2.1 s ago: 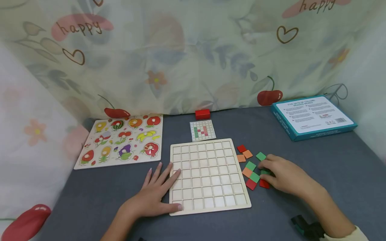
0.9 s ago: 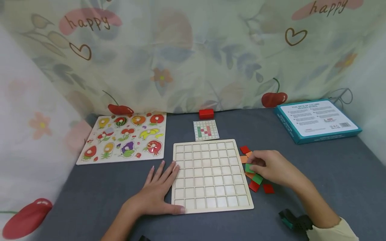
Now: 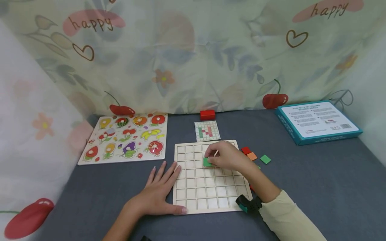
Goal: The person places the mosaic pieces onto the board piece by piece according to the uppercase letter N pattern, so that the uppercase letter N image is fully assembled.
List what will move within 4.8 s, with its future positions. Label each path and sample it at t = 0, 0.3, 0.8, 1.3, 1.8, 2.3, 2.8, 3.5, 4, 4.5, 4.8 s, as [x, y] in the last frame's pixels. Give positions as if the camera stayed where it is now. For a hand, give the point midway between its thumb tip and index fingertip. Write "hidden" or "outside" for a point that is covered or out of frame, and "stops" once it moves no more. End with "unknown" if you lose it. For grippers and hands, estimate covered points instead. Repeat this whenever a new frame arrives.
green square tile: [207, 162] [196, 164] [190, 165] stops
green square tile: [255, 168] [255, 168] [255, 168] [255, 168] [255, 168] [255, 168] [256, 168] [261, 169] [236, 160] [202, 167] [190, 173]
right hand: [206, 158] [196, 160] [190, 161] [192, 163] [223, 166] [254, 164] [253, 168] [256, 165] [234, 156] [202, 162] [191, 168]

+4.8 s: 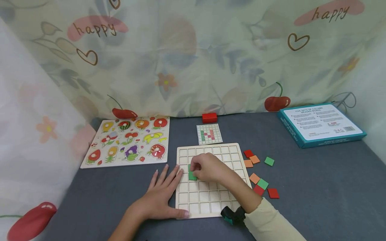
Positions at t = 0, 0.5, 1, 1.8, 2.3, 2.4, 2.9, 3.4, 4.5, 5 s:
green square tile: [262, 183] [262, 183] [262, 183] [262, 183] [262, 183] [261, 182] [260, 183] [264, 178] [229, 179] [203, 181]
right hand: [194, 171] [194, 173] [207, 177] [249, 178] [258, 181] [259, 181] [258, 180] [259, 177] [228, 178] [203, 180]

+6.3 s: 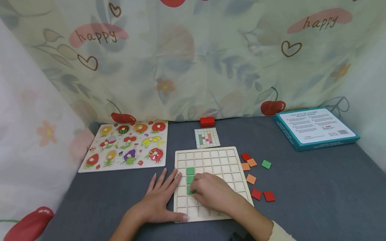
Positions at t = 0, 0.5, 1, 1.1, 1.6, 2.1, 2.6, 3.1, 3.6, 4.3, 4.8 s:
green square tile: [266, 164] [266, 164] [266, 164] [267, 163] [266, 163] [266, 165] [259, 164] [231, 176] [207, 187] [190, 200] [191, 200]
right hand: [193, 191] [221, 177] [254, 163] [258, 162] [262, 162] [262, 163] [255, 161] [229, 173] [206, 183] [192, 195] [191, 197]

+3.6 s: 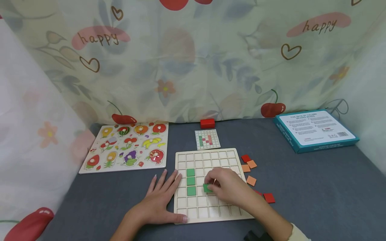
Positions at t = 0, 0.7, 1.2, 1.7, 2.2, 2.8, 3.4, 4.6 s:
green square tile: [207, 188] [191, 201] stops
right hand: [207, 184] [192, 197] [191, 198] [194, 201] [216, 184] [247, 165] [243, 158] [242, 155]

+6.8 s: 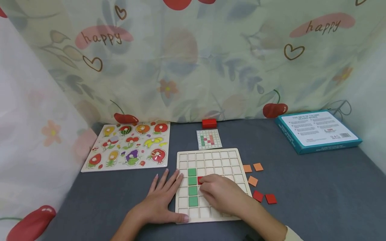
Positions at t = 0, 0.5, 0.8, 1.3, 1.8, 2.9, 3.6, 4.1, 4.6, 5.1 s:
red square tile: [258, 196] [258, 196] [258, 196] [258, 195] [256, 194] [249, 187] [225, 186] [212, 187] [212, 190] [211, 190]
right hand: [202, 191] [231, 192] [248, 192] [253, 194] [252, 192] [245, 184] [223, 181] [210, 182] [211, 188] [213, 193]

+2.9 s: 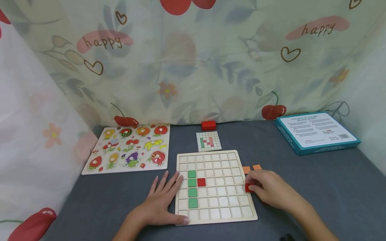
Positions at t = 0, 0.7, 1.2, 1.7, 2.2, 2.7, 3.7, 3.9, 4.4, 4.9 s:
red square tile: [249, 187] [224, 187] [211, 188] [211, 191] stops
red square tile: [269, 199] [269, 199] [269, 199] [269, 199] [269, 199] [268, 200] [267, 202] [263, 201] [254, 196] [237, 193]
right hand: [245, 185] [223, 182] [210, 183] [210, 189] [213, 194] [245, 191] [263, 199] [261, 198] [253, 191] [235, 190]

